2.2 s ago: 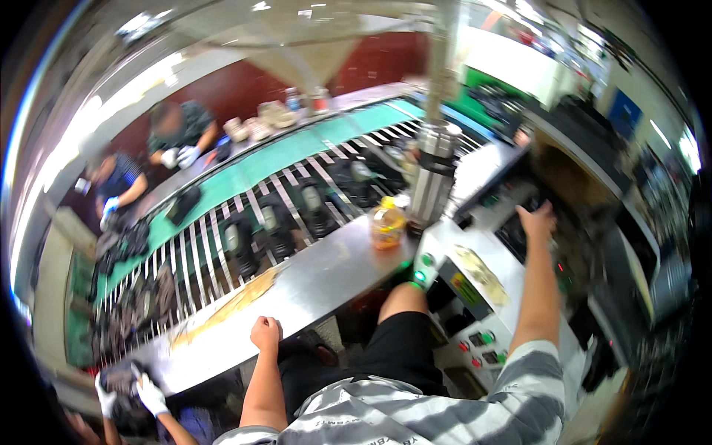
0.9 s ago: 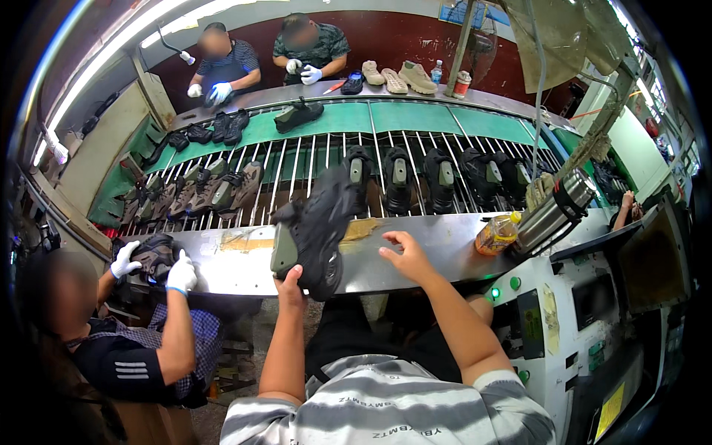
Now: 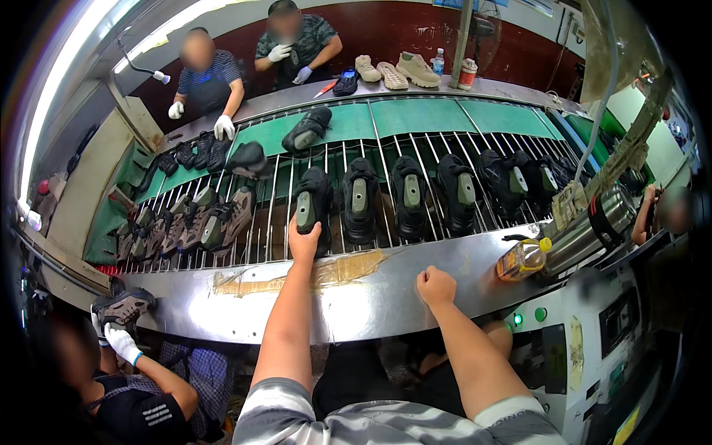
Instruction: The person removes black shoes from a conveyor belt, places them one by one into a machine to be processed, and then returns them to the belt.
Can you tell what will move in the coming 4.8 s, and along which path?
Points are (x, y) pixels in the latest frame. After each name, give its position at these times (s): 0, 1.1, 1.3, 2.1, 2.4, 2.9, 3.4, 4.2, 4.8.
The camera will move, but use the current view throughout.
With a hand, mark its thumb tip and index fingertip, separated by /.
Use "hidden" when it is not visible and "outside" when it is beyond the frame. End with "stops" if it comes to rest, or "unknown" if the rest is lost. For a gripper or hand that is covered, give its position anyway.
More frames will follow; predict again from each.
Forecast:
brown and black shoe on green last: (247, 159) (248, 177) (245, 178) (593, 352) (638, 329) (630, 320) (632, 325) hidden hidden
black shoe on green last: hidden hidden hidden hidden hidden hidden (617, 434) (616, 440) (626, 417)
left hand: (316, 225)/(297, 214) (240, 169)/(240, 175) (230, 195)/(241, 191) (437, 333)/(438, 336) (369, 298)/(370, 299) (382, 296)/(383, 297) (528, 312)/(526, 310) (364, 314)/(368, 312) (348, 314)/(350, 314)
right hand: (424, 273)/(429, 279) (420, 281)/(425, 287) (421, 279)/(426, 283) (596, 363)/(600, 345) (647, 325)/(656, 332) (630, 317)/(637, 325) (595, 430)/(603, 431) unknown

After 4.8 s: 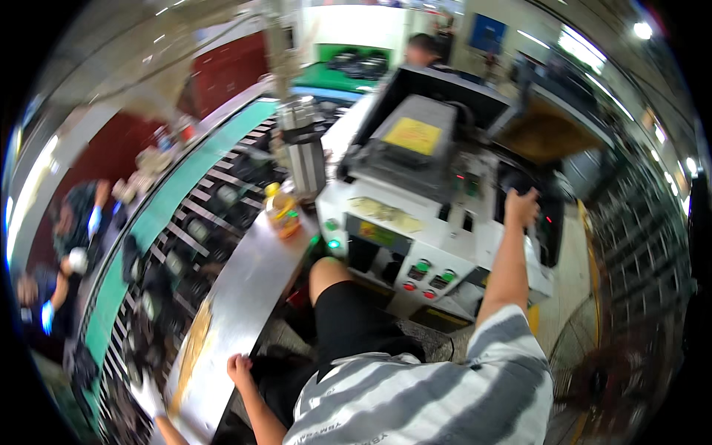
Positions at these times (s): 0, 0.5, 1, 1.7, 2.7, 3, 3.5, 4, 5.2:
black shoe on green last: (517, 187) (536, 190) (529, 186) (541, 223) (195, 365) (203, 354) (183, 351) (154, 325) hidden
brown and black shoe on green last: (145, 347) (145, 347) (145, 347) (145, 347) (145, 347) (145, 347) (137, 316) (174, 409) (537, 195)
left hand: (238, 356)/(239, 355) (226, 347)/(227, 345) (218, 346)/(216, 344) (226, 346)/(227, 347) (237, 374)/(204, 377) (208, 375)/(190, 363) (141, 328)/(141, 326) outside/(194, 433) (385, 303)/(389, 301)
right hand: (515, 190)/(534, 190) (536, 186)/(561, 194) (537, 181)/(564, 200) (545, 220)/(568, 244) (248, 391)/(216, 359) (243, 389)/(222, 349) (215, 385)/(198, 347) (169, 352)/(162, 314) (536, 199)/(557, 185)

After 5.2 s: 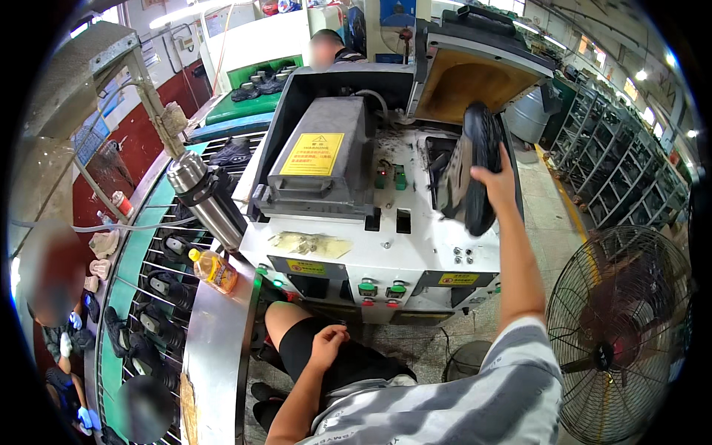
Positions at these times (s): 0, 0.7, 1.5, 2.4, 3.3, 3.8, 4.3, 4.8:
brown and black shoe on green last: hidden (329, 158) (329, 158) (360, 175) outside (155, 433) stops
brown and black shoe on green last: (469, 169) (455, 153) (449, 167) hidden hidden hidden hidden hidden
left hand: (342, 331)/(345, 328) (350, 327)/(352, 325) (266, 341)/(269, 338) (220, 428)/(222, 426) outside (171, 438)/outside (177, 421)/(168, 435) (168, 393)/(158, 406)
right hand: (473, 172)/(496, 144) (452, 173)/(467, 162) (357, 273)/(361, 261) (341, 200)/(368, 186) (224, 432)/(220, 431) (206, 362)/(212, 360) (204, 367)/(210, 364) (205, 368)/(211, 365)

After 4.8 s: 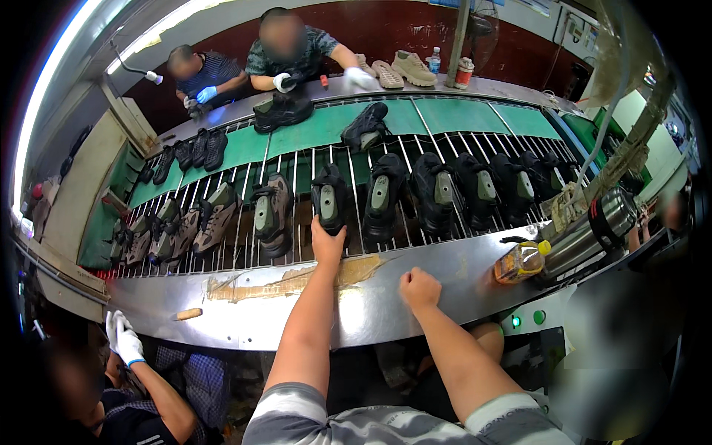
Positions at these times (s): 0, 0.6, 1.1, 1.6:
black shoe on green last: (283, 111) (283, 111) (291, 83) (293, 96)
left hand: (344, 228)/(316, 216) (310, 174)/(312, 168) (280, 106)/(274, 114) (271, 109)/(266, 118)

